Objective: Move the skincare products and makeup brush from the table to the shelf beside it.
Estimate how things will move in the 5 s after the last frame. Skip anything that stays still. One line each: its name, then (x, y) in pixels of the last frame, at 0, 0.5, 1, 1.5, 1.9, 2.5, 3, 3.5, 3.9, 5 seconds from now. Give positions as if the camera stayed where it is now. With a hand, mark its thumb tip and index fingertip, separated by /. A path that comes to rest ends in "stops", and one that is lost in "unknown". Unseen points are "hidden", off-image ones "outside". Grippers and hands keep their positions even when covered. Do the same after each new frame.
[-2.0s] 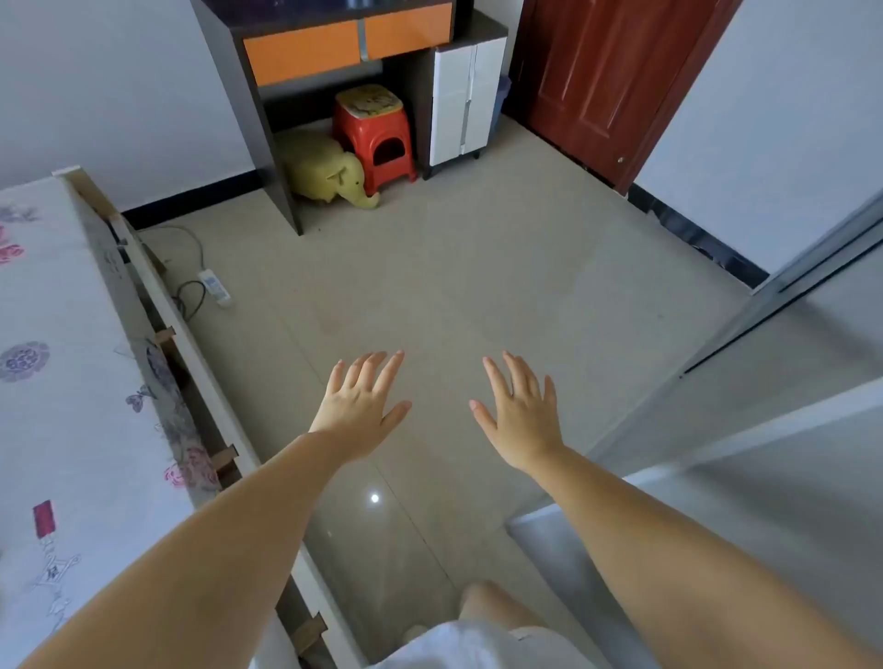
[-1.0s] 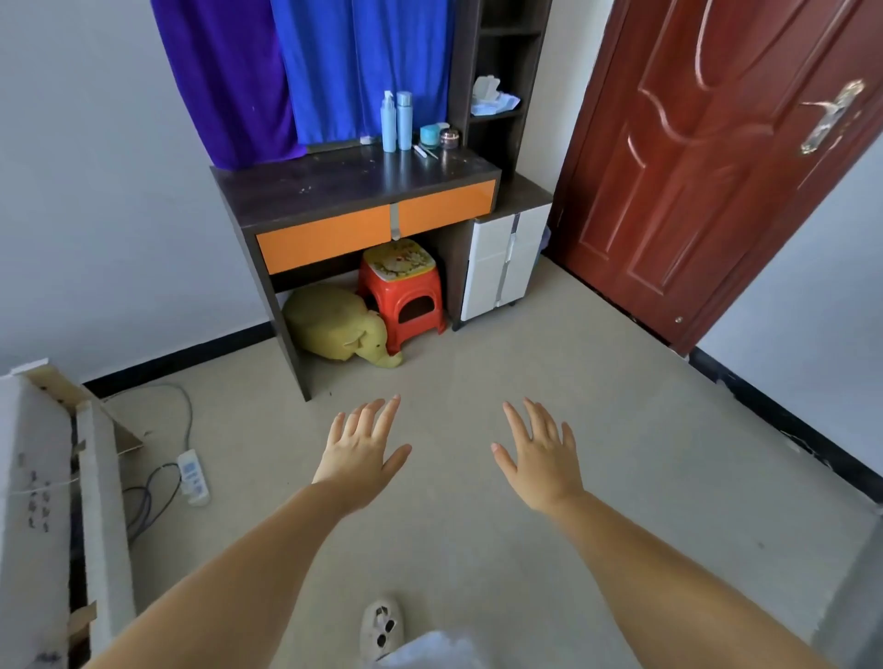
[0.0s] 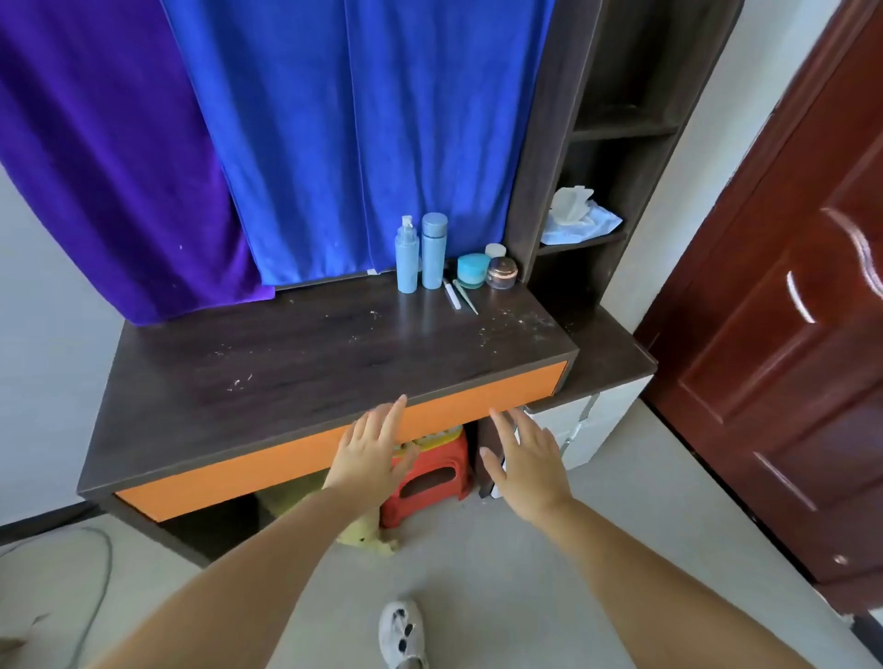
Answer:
light blue pump bottle: (407, 258) (407, 258) (406, 255) (414, 239) (537, 166) (652, 48) (630, 63) (623, 63) stops
light blue capped bottle: (433, 251) (433, 251) (432, 250) (460, 222) (599, 157) (709, 34) (655, 59) (648, 61) stops
left hand: (417, 438)/(401, 390) (412, 302)/(396, 274) (417, 263)/(403, 254) (427, 249)/(414, 239) (548, 181)/(538, 162) (671, 52)/(650, 36) (643, 64)/(623, 49) (627, 82)/(610, 66) (626, 84)/(602, 64) (449, 286)/(442, 295)
right hand: (488, 445)/(494, 404) (452, 301)/(461, 278) (424, 265)/(436, 253) (446, 235)/(459, 226) (581, 166)/(597, 150) (694, 38)/(712, 20) (648, 61)/(664, 43) (643, 83)/(650, 89) (642, 86)/(650, 84) (464, 290)/(470, 290)

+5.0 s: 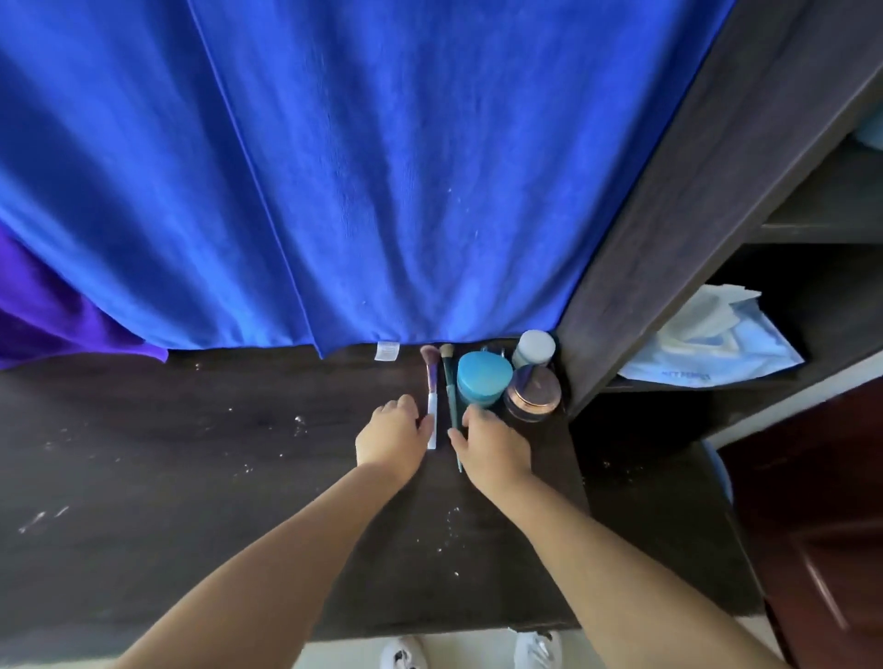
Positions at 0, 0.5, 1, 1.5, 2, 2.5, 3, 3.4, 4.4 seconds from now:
white-handled makeup brush: (432, 396) (411, 348) outside (823, 115) (746, 158) (818, 185) (791, 207) stops
green-handled makeup brush: (451, 396) (449, 346) outside (831, 161) (742, 216) (744, 197) (825, 208) stops
teal cream jar: (483, 378) (483, 378) (483, 378) (483, 378) (483, 378) (483, 378) (483, 378) (486, 377) outside
jar with rose-gold lid: (533, 393) (533, 393) (533, 393) (533, 393) (533, 393) (533, 393) (533, 393) (525, 391) outside
left hand: (427, 410)/(413, 418) (409, 387)/(397, 405) outside (806, 197)/(816, 153) (718, 290)/(740, 216) (825, 266)/(807, 193) (514, 415)/(488, 369) (508, 398)/(474, 347) outside
right hand: (451, 421)/(467, 416) (473, 390)/(487, 389) outside (873, 177)/(874, 169) (788, 139)/(772, 118) (876, 103)/(835, 88) (600, 415)/(587, 383) (516, 408)/(541, 363) outside

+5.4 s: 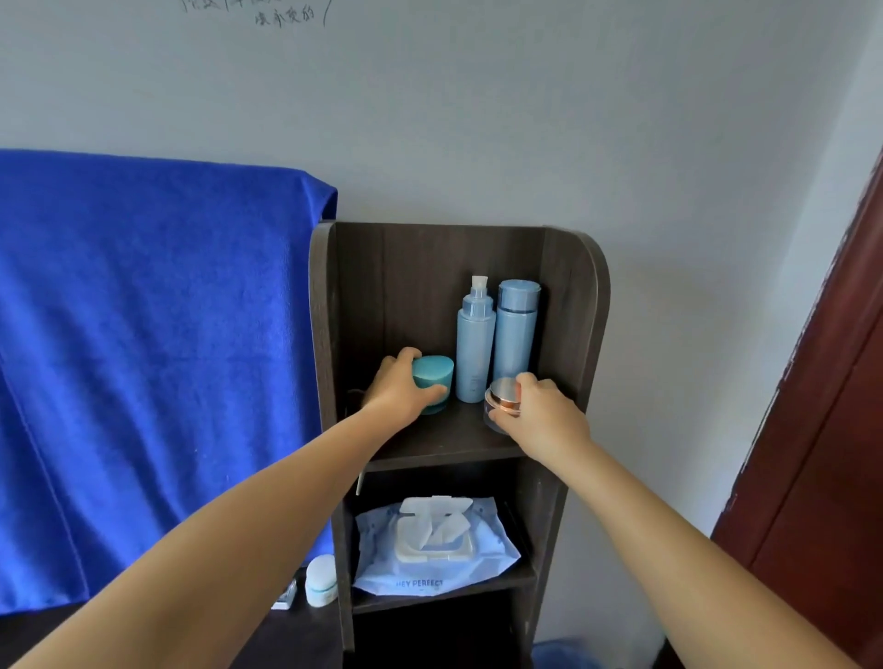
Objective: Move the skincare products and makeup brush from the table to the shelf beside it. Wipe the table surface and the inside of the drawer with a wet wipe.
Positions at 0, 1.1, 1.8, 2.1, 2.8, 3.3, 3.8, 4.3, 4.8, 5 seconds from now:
white jar with blue stripe: (322, 581) (319, 576) (270, 597) (316, 582) (457, 408) stops
small square bottle with black cap: (284, 595) (284, 595) (222, 606) (232, 575) (420, 419) (411, 415) stops
white wet wipe: hidden hidden hidden hidden hidden hidden (438, 530) (431, 524) (451, 527) (435, 594)
left hand: (442, 386)/(418, 350) (270, 606)/(262, 576) (232, 615)/(219, 595) (245, 607)/(225, 575) (424, 416)/(400, 395) (429, 409)/(408, 363) (439, 584)/(436, 569) (417, 541)/(410, 530) (418, 545)/(418, 537) (402, 581)/(423, 599)
right hand: (489, 408)/(519, 388) (304, 599)/(324, 548) (236, 611)/(277, 575) (292, 623)/(316, 553) (441, 409)/(456, 388) (460, 398)/(470, 359) (486, 549)/(480, 551) (442, 530)/(440, 524) (463, 511)/(460, 519) (444, 579)/(434, 569)

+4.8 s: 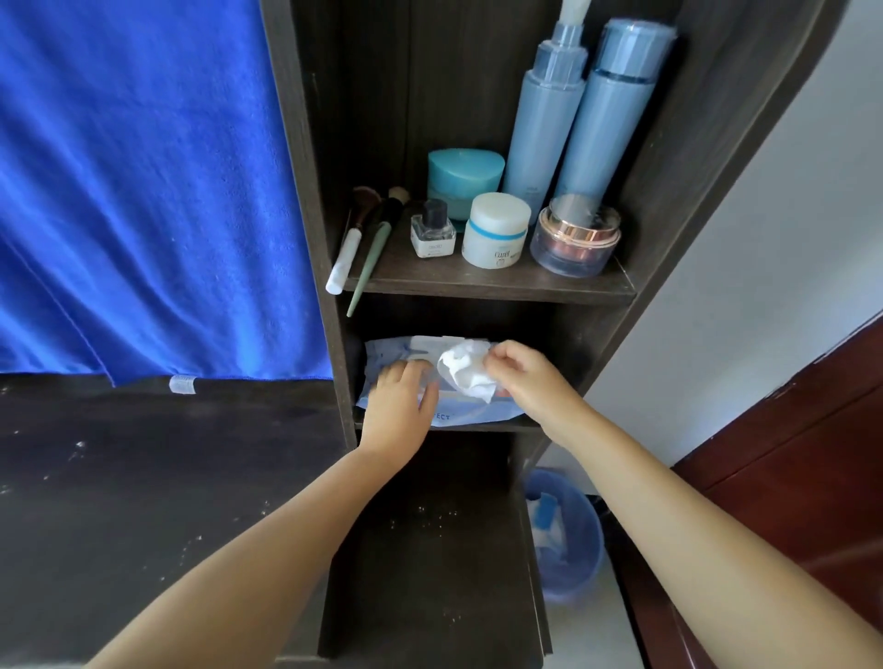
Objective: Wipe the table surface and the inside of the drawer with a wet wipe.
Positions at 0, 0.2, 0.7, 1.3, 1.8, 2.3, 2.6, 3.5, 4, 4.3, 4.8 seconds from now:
white wet wipe: (466, 368) (437, 432) (245, 565) (235, 563) (257, 564) (186, 598) (179, 563) (255, 450) (246, 421) (299, 419) (296, 435)
left hand: (428, 379)/(429, 371) (403, 412)/(424, 432) (219, 561)/(224, 571) (106, 578)/(115, 548) (95, 576)/(106, 543) (21, 590)/(38, 553) (32, 588)/(48, 553) (133, 586)/(150, 539) (135, 583)/(149, 561) (130, 579)/(147, 561) (133, 589)/(151, 560)
right hand: (482, 354)/(477, 362) (450, 417)/(440, 407) (282, 509)/(272, 527) (248, 543)/(267, 494) (256, 555)/(273, 513) (181, 600)/(208, 555) (163, 546)/(209, 496) (243, 442)/(269, 408) (232, 413)/(258, 384) (287, 412)/(308, 382) (291, 428)/(325, 402)

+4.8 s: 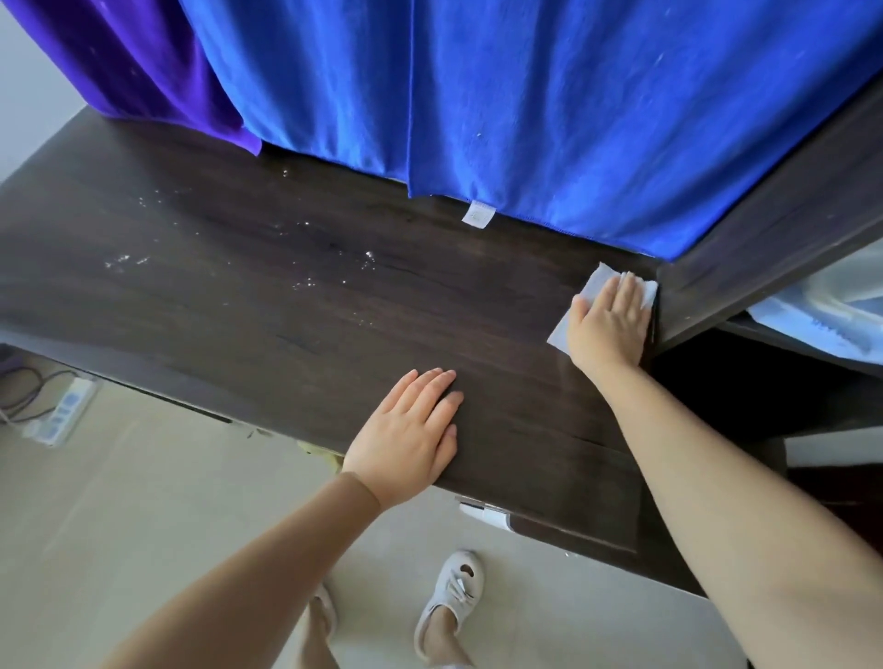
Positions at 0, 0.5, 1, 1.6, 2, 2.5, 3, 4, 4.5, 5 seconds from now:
white wet wipe: (602, 310) (509, 340) (319, 351) (313, 308) (407, 271) (536, 286) (291, 232) (388, 300) (149, 238) (246, 189)
left hand: (451, 424)/(449, 397) (260, 360)/(273, 335) (198, 330)/(213, 312) (200, 331)/(216, 312) (205, 332)/(217, 316) (202, 333)/(215, 315) (203, 334)/(218, 314) outside/(23, 223) (10, 244)/(23, 226) (18, 249)/(29, 228)
right hand: (582, 299)/(622, 279) (491, 326)/(514, 298) (295, 358)/(316, 324) (296, 308)/(301, 270) (387, 256)/(423, 235) (519, 272)/(545, 253) (273, 231)/(272, 196) (370, 284)/(405, 266) (117, 231)/(159, 204) (223, 171)/(259, 153)

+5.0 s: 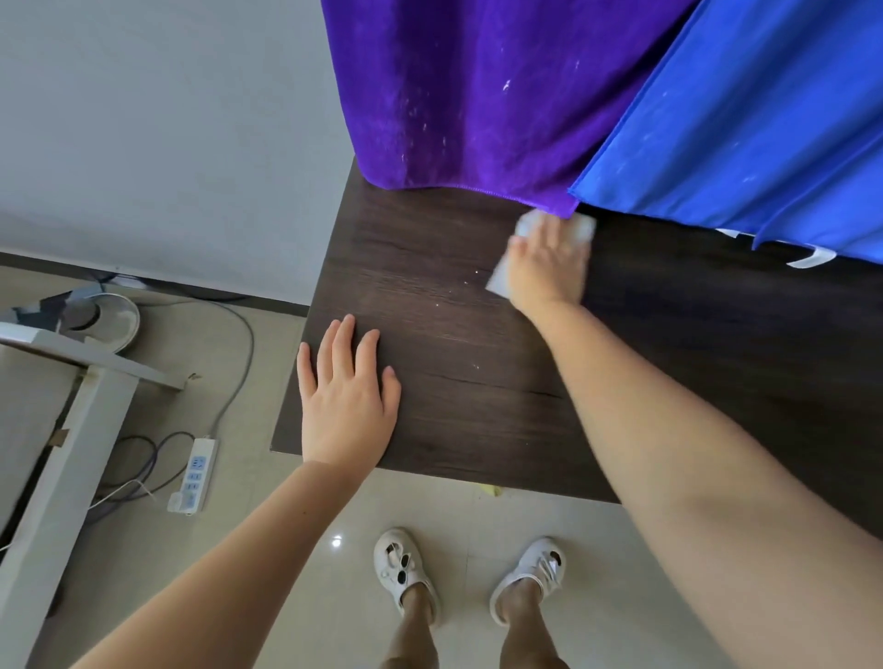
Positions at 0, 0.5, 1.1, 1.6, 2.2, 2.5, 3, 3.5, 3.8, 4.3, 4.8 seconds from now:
white wet wipe: (542, 252) (674, 310) (352, 287) (511, 291) (711, 401) (451, 405) outside outside outside outside outside
left hand: (382, 366)/(365, 337) (382, 365)/(365, 339) (290, 362)/(274, 329) (298, 357)/(299, 338) (410, 384)/(395, 358) (411, 386)/(394, 356) (689, 450)/(662, 418) (831, 473)/(785, 441) outside/(871, 453) outside/(874, 448) outside
right hand: (525, 238)/(549, 211) (660, 295)/(688, 279) (327, 291)/(325, 246) (491, 288)/(506, 248) (699, 388)/(720, 360) (432, 422)/(437, 375) outside outside outside outside outside

